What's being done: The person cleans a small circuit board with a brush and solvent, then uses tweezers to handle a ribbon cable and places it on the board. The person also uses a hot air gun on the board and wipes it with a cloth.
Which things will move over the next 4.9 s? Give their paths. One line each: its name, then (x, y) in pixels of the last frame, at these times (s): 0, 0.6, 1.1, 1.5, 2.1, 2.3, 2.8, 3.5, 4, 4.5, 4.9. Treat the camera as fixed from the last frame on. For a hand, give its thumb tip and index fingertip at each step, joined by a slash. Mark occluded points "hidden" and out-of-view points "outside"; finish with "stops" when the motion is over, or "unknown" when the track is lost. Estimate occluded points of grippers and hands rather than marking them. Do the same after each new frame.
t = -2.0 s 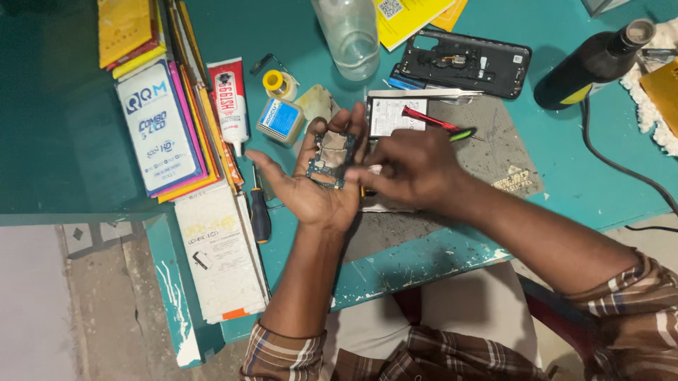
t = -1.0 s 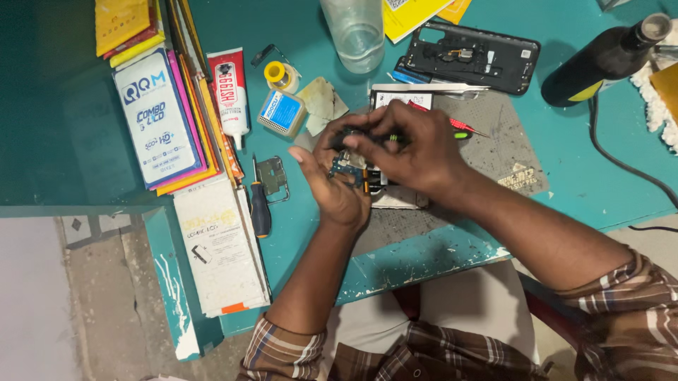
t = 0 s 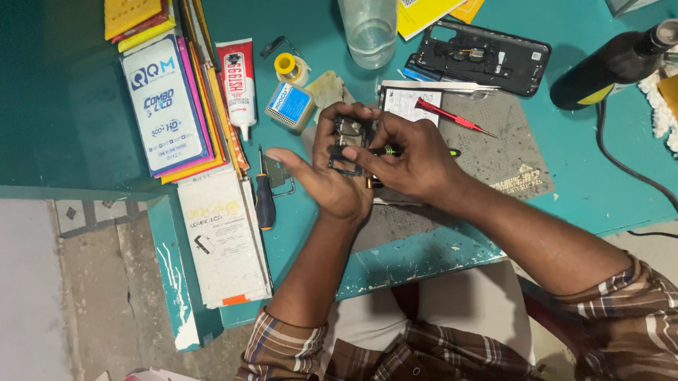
small circuit board: (347, 144) (328, 142) (351, 142) (347, 143) (350, 145) (337, 146) (352, 151) (360, 153) (366, 150) (358, 158) (354, 154)
black and green brush: (392, 151) (395, 153) (387, 155) (387, 156) (387, 157) (383, 158) (441, 108) (435, 108) (436, 115) (411, 134) (410, 136)
left hand: (264, 157)/(351, 114) (232, 148)/(319, 104) (257, 156)/(351, 108) (249, 166)/(346, 116) (246, 164)/(341, 113) (247, 175)/(335, 119) (257, 133)/(363, 117) (274, 130)/(379, 122) (287, 129)/(386, 121) (271, 166)/(367, 129) (276, 175)/(370, 129)
right hand: (352, 158)/(379, 156) (352, 165)/(381, 157) (344, 164)/(373, 154) (347, 162)/(378, 155) (346, 166)/(378, 154) (345, 170)/(374, 154) (378, 144)/(416, 119) (391, 165)/(405, 135) (403, 159)/(425, 133) (374, 149)/(401, 140) (366, 153)/(398, 147)

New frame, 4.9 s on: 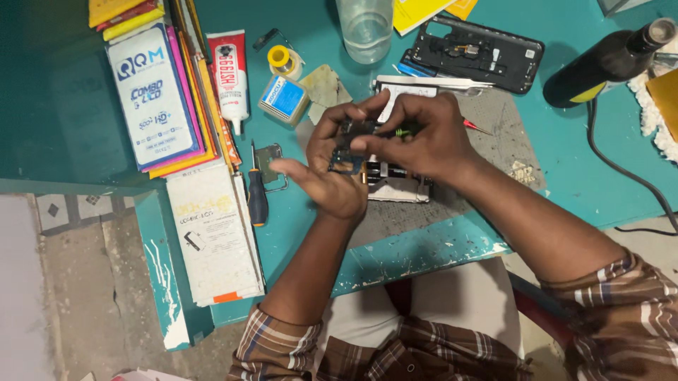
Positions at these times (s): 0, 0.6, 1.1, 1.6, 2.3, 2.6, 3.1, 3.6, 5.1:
small circuit board: (347, 150) (348, 144) (343, 151) (352, 154) (332, 144) (321, 142) (333, 138) (315, 136) (324, 140)
black and green brush: (404, 132) (387, 152) (406, 131) (410, 125) (408, 124) (396, 136) (384, 150) (390, 152) (402, 142)
left hand: (269, 171)/(363, 125) (254, 175)/(350, 123) (266, 192)/(356, 121) (267, 180)/(367, 117) (237, 167)/(334, 115) (222, 150)/(313, 108) (238, 159)/(327, 118) (217, 150)/(305, 105) (227, 136)/(314, 106)
right hand: (359, 149)/(391, 143) (351, 171)/(375, 161) (358, 148)/(392, 144) (365, 129)/(394, 129) (358, 126)/(394, 132) (349, 145)/(377, 147) (334, 170)/(370, 160) (344, 169)/(378, 158) (353, 161)/(377, 147)

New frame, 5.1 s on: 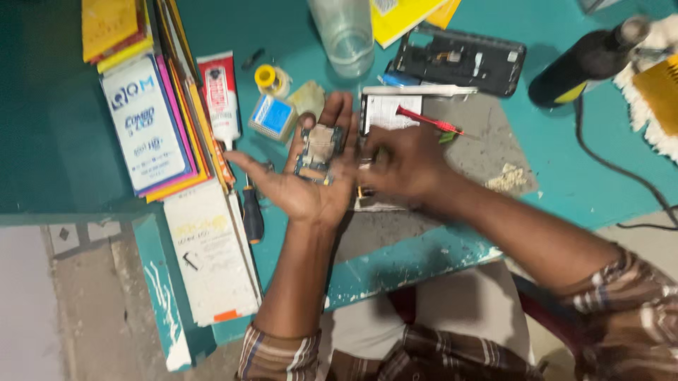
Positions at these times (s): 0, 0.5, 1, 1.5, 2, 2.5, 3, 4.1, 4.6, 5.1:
small circuit board: (318, 152) (321, 151) (336, 136) (340, 140) (315, 134) (298, 145) (331, 141) (336, 143) stops
black and green brush: (392, 151) (413, 105) (401, 139) (373, 128) (389, 83) stops
clear plastic solvent bottle: (343, 33) (343, 33) (343, 33) (343, 33) (343, 33) hidden hidden (394, 145) (390, 152) (397, 148)
left hand: (222, 155)/(306, 120) (223, 151)/(309, 119) (249, 137)/(338, 103) (242, 151)/(325, 90) (222, 150)/(295, 93) (209, 156)/(286, 96) (240, 151)/(324, 96) (253, 147)/(333, 100) stops
right hand: (348, 171)/(372, 156) (347, 126)/(387, 117) (360, 147)/(351, 132) (353, 148)/(354, 120) (383, 92)/(404, 40) unknown

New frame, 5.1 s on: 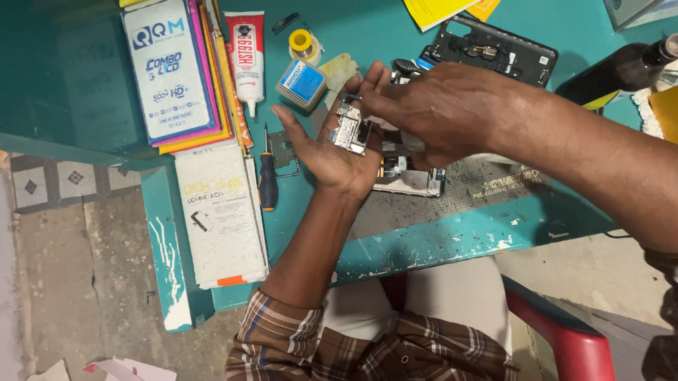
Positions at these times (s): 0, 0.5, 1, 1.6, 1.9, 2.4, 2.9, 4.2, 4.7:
small circuit board: (353, 125) (348, 124) (348, 126) (339, 129) (351, 131) (349, 131) (347, 127) (349, 141) (326, 132)
black and green brush: (413, 70) (413, 70) (413, 70) (488, 25) (423, 122) (401, 144) (386, 157) (399, 136) (400, 135)
clear plastic solvent bottle: (418, 135) (405, 75) (388, 1) stops
left hand: (267, 110)/(357, 81) (265, 113)/(350, 83) (263, 114)/(350, 85) (242, 120)/(335, 87) (262, 116)/(354, 86) (259, 125)/(351, 94) (257, 126)/(353, 96) (266, 142)/(366, 110) (229, 134)/(326, 87)

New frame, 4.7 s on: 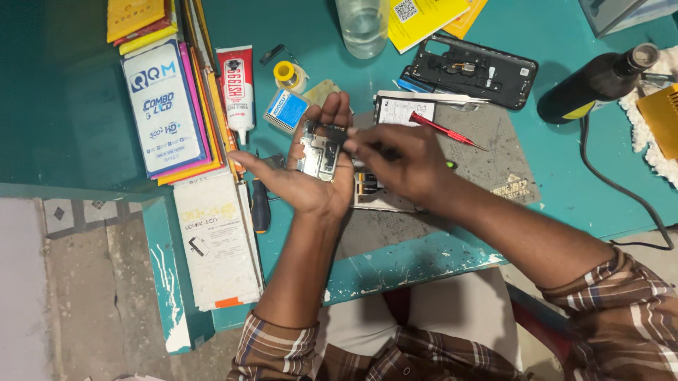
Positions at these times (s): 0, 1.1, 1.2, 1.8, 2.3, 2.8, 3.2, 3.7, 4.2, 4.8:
small circuit board: (320, 151) (321, 148) (313, 147) (310, 145) (331, 150) (331, 145) (338, 155) (328, 154) stops
black and green brush: (390, 151) (377, 171) (383, 172) (382, 174) (382, 155) (379, 166) (383, 149) (387, 151) (385, 159) (379, 172)
left hand: (227, 159)/(318, 109) (226, 160)/(319, 112) (223, 163)/(310, 113) (221, 167)/(307, 117) (239, 164)/(329, 109) (235, 166)/(325, 109) (249, 158)/(347, 126) (238, 169)/(335, 126) (241, 167)/(335, 124) (233, 163)/(329, 119)
right hand: (352, 155)/(353, 142) (346, 180)/(345, 165) (345, 179)/(344, 167) (342, 185)/(341, 170) (342, 169)/(341, 154) (344, 168)/(341, 156) (347, 147)/(351, 134) (348, 152)/(353, 137) (349, 166)/(351, 150) (338, 174)/(338, 158)

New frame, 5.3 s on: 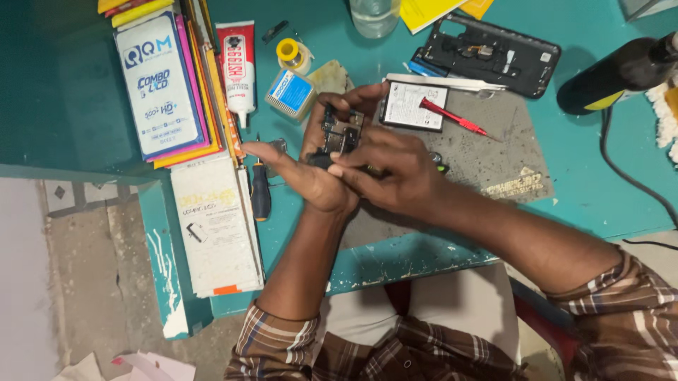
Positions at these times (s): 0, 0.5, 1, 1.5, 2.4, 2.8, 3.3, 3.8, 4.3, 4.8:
small circuit board: (339, 134) (322, 133) (330, 133) (323, 134) (323, 139) (323, 138) (317, 139) (341, 148) (339, 142) (319, 137)
black and green brush: (376, 166) (397, 132) (399, 142) (389, 150) (391, 143) (395, 141) (403, 139) (388, 143) (385, 154) (393, 145)
left hand: (241, 154)/(346, 117) (216, 138)/(314, 104) (227, 134)/(328, 96) (217, 142)/(318, 98) (217, 149)/(320, 112) (216, 152)/(320, 107) (217, 157)/(319, 115) (245, 153)/(353, 124) (239, 152)/(349, 120) (213, 145)/(315, 103)
right hand: (346, 170)/(346, 155) (358, 159)/(359, 145) (356, 151)/(359, 138) (351, 159)/(355, 145) (355, 155)/(358, 137) (357, 152)/(361, 135) (360, 146)/(364, 130) (351, 149)/(355, 130) (343, 168)/(348, 155) (349, 156)/(351, 141)

